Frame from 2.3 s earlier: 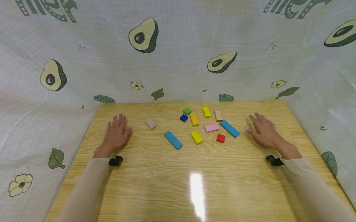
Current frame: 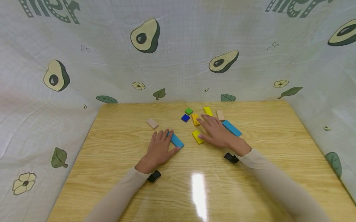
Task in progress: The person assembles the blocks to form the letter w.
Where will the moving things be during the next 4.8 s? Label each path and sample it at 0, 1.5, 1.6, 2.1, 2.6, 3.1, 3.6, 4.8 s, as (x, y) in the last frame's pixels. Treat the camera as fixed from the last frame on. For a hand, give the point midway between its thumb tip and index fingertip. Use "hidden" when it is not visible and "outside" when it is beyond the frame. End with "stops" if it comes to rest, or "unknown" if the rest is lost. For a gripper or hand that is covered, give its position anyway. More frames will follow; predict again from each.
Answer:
long light blue block: (176, 140) (167, 142) (165, 143) (156, 148) (149, 150) (146, 152) stops
tan wooden block: (152, 123) (152, 123) (152, 123) (152, 123) (152, 123) (152, 123) (151, 124) (146, 132)
left hand: (176, 140) (170, 143) (168, 144) (159, 149) (152, 152) (148, 154) stops
right hand: (200, 128) (173, 123) (171, 123) unknown

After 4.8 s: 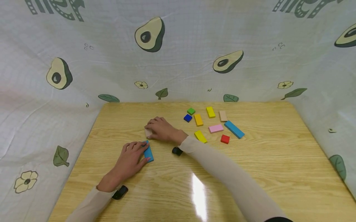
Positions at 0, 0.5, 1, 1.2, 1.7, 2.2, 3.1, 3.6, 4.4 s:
small dark blue square block: (188, 118) (188, 118) (188, 118) (188, 118) (188, 118) (188, 118) (188, 118) (186, 119) (183, 123)
right hand: (145, 133) (141, 136) (140, 136) (140, 136) (149, 135) (176, 126) (189, 119) (186, 121) (182, 124)

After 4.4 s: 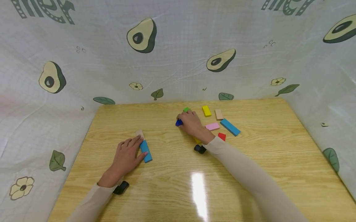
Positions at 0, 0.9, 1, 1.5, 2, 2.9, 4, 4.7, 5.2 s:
small dark blue square block: (179, 123) (162, 151) (161, 153) (160, 156) stops
right hand: (178, 124) (161, 154) (159, 156) (158, 159) (158, 159) (157, 160) (188, 140) (199, 137) (193, 141)

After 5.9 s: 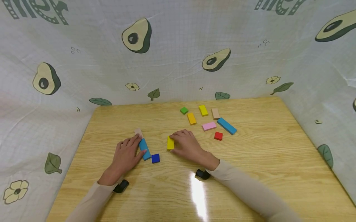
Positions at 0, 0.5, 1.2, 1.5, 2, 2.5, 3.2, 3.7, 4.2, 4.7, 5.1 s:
yellow block: (170, 143) (164, 145) stops
orange block: (191, 118) (191, 118) (191, 118) (191, 118) (191, 118) (191, 118) (191, 118) (191, 119) (189, 122) (178, 127) (170, 128)
right hand: (170, 145) (163, 148) (162, 149) (165, 146) (188, 127) (194, 120) (192, 119) (191, 121) (189, 123) (177, 128) (169, 129)

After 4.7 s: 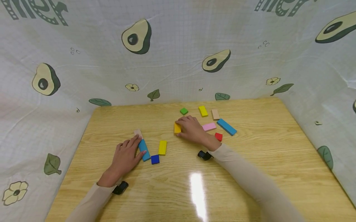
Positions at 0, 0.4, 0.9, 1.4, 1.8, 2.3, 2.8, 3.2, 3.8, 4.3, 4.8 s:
orange block: (177, 128) (170, 129) (165, 133) stops
right hand: (176, 129) (168, 130) (163, 134) (163, 135) (162, 135) (162, 134) (162, 135) (162, 134) (179, 125) (185, 118) (183, 114)

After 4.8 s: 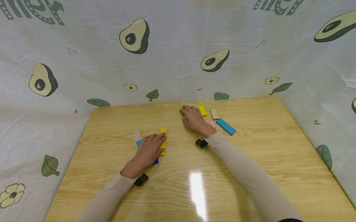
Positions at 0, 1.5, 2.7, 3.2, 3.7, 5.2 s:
small green square block: (182, 112) (173, 124) (170, 127) stops
pink block: (212, 125) (212, 125) (212, 125) (209, 126) (207, 127) (195, 131)
right hand: (182, 113) (173, 124) (177, 126) (197, 127) (209, 127) (195, 132)

